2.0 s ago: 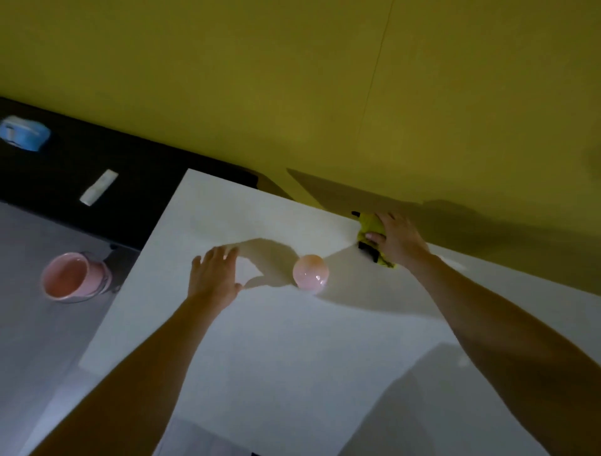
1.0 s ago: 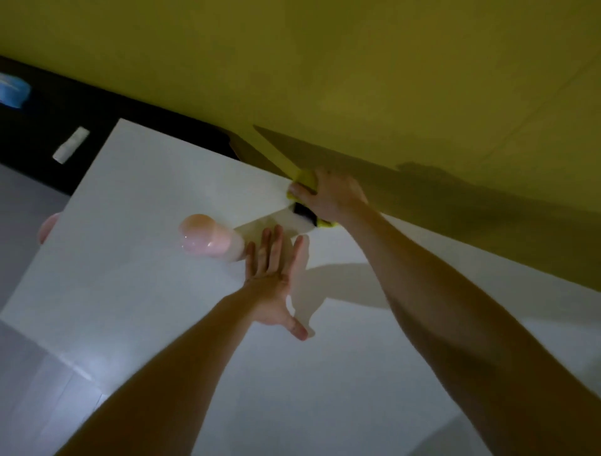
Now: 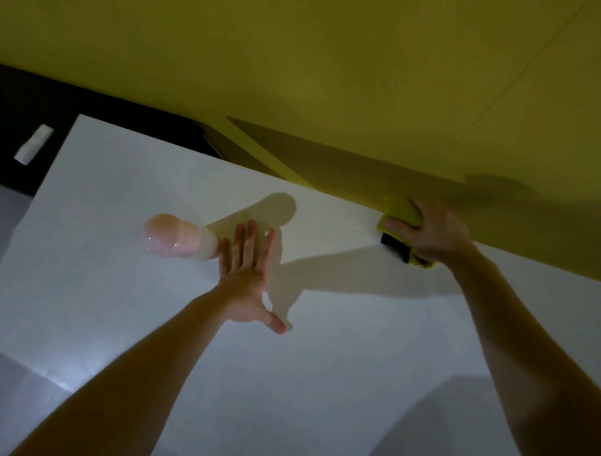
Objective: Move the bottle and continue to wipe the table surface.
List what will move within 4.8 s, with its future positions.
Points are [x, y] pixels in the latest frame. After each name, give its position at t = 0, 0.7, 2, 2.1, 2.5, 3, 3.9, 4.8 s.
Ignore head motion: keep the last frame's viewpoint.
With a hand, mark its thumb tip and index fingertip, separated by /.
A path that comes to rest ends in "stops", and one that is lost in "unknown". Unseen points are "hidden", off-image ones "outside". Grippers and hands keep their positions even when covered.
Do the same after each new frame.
yellow and black rag: [404, 233] [439, 250] [416, 237] [513, 276] [418, 232] [536, 270] [422, 239] outside
left hand: [292, 331]/[265, 229] [289, 333]/[263, 229] [318, 304]/[299, 244] [358, 298]/[342, 251] [395, 302]/[383, 262] [396, 301]/[383, 262] [395, 300]/[386, 262] [396, 302]/[403, 269]
right hand: [379, 218]/[404, 208] [411, 227]/[435, 228] [402, 219]/[424, 221] [506, 251]/[527, 252] [402, 208]/[416, 226] [529, 245]/[539, 260] [406, 219]/[421, 220] outside

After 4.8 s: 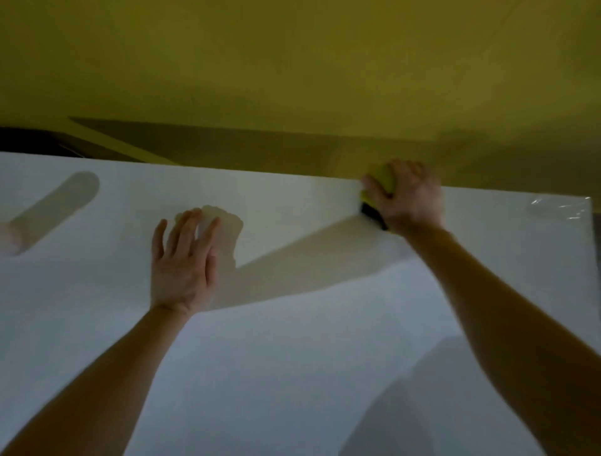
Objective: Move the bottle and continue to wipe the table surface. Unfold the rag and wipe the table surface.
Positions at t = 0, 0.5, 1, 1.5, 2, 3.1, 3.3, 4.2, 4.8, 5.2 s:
yellow and black rag: [383, 196] [360, 197] [310, 184] [417, 191] [525, 198] [520, 206] [549, 200] outside outside outside
left hand: [210, 246]/[211, 214] [344, 261]/[320, 230] [345, 260]/[319, 231] [346, 261]/[324, 228] [346, 261]/[326, 225] [450, 269]/[445, 232] [453, 268]/[444, 231] outside outside outside
right hand: [370, 173]/[393, 179] [349, 181]/[367, 174] [292, 166]/[305, 173] [403, 182]/[423, 180] [510, 182]/[529, 185] [511, 186]/[522, 187] [556, 170]/[560, 184] outside outside outside

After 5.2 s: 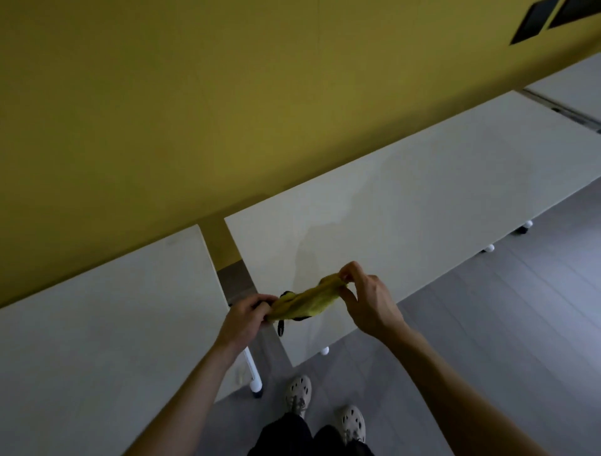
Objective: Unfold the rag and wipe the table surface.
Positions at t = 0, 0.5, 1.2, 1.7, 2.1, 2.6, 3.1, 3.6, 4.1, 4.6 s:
yellow and black rag: [306, 301] [315, 292] [322, 298] [307, 257] [302, 264] [328, 220] [323, 210] [306, 214] [274, 223] [278, 223]
left hand: [268, 309]/[279, 303] [270, 295]/[265, 275] [270, 292]/[267, 232] [268, 293]/[267, 235] [269, 291]/[267, 234] [266, 263]/[249, 214] [266, 264]/[250, 214] [264, 264]/[249, 215] [245, 256]/[232, 248] [222, 278]/[218, 281]
right hand: [338, 286]/[342, 278] [350, 283]/[363, 269] [311, 312]/[315, 281] [291, 267]/[302, 244] [288, 277]/[285, 254] [311, 222]/[324, 204] [305, 219]/[315, 200] [288, 228]/[289, 209] [256, 233]/[259, 215] [260, 226]/[270, 209]

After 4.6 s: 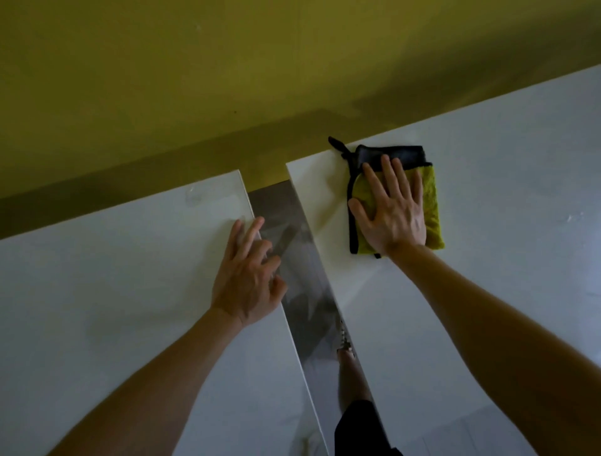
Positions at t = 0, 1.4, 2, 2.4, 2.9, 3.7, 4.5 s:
yellow and black rag: [394, 200] [350, 214] [344, 233] [394, 344] [355, 235] [441, 326] [460, 367]
left hand: [277, 272]/[268, 271] [272, 261]/[246, 219] [280, 265]/[249, 214] [282, 265]/[249, 222] [285, 281]/[252, 235] [355, 278]/[355, 238] [359, 316]/[364, 248]
right hand: [352, 195]/[371, 162] [311, 217]/[316, 184] [305, 241]/[311, 201] [356, 357]/[365, 309] [316, 238]/[337, 200] [390, 325]/[413, 283] [396, 352]/[448, 321]

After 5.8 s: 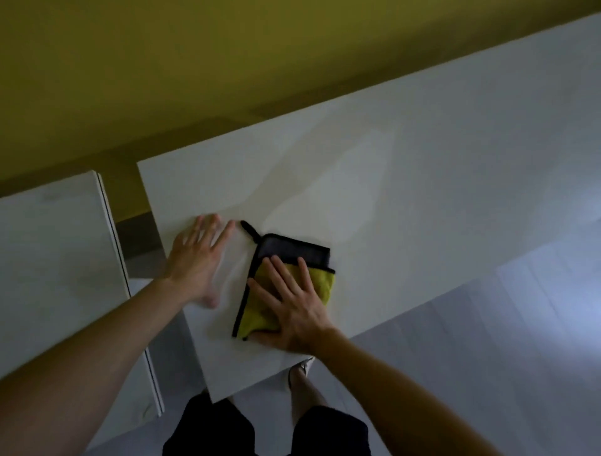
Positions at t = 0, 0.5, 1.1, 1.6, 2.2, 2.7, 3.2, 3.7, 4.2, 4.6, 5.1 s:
yellow and black rag: [286, 285] [297, 231] [291, 190] [300, 172] [220, 166] [276, 147] [357, 117] [312, 140] [343, 147] [409, 100] [417, 105]
left hand: [226, 304]/[228, 215] [225, 304]/[225, 216] [231, 255]/[199, 174] [234, 256]/[197, 171] [233, 255]/[187, 175] [232, 252]/[185, 172] [235, 251]/[204, 166] [265, 229]/[228, 183] [314, 192]/[294, 178] [314, 191]/[298, 171] [312, 189]/[296, 169]
right hand: [252, 334]/[253, 277] [264, 271]/[287, 216] [257, 218]/[279, 167] [278, 196]/[277, 157] [200, 188]/[186, 155] [245, 159]/[242, 136] [327, 116]/[338, 93] [290, 160]/[288, 130] [317, 171]/[312, 136] [381, 104]/[383, 81] [394, 119]/[395, 88]

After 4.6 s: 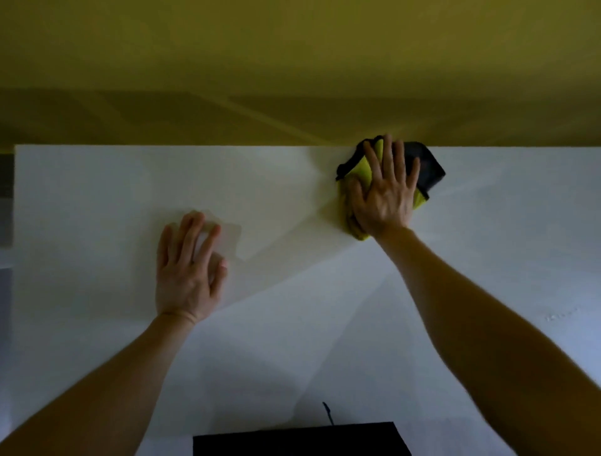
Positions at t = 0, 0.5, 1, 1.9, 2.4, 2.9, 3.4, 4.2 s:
yellow and black rag: [389, 183] [393, 196] [355, 229] [342, 309] [397, 341] [322, 360] [197, 388] [173, 385]
left hand: [222, 255]/[213, 224] [219, 253]/[211, 221] [218, 251]/[214, 219] [216, 409]/[194, 322] [215, 408]/[194, 322] [176, 420]/[145, 362] [160, 425]/[146, 364] [131, 415]/[91, 364]
right hand: [350, 176]/[370, 143] [359, 201]/[378, 161] [324, 244]/[332, 203] [300, 321]/[327, 281] [358, 344]/[386, 308] [288, 373]/[295, 333] [155, 437]/[158, 387] [169, 420]/[137, 392]

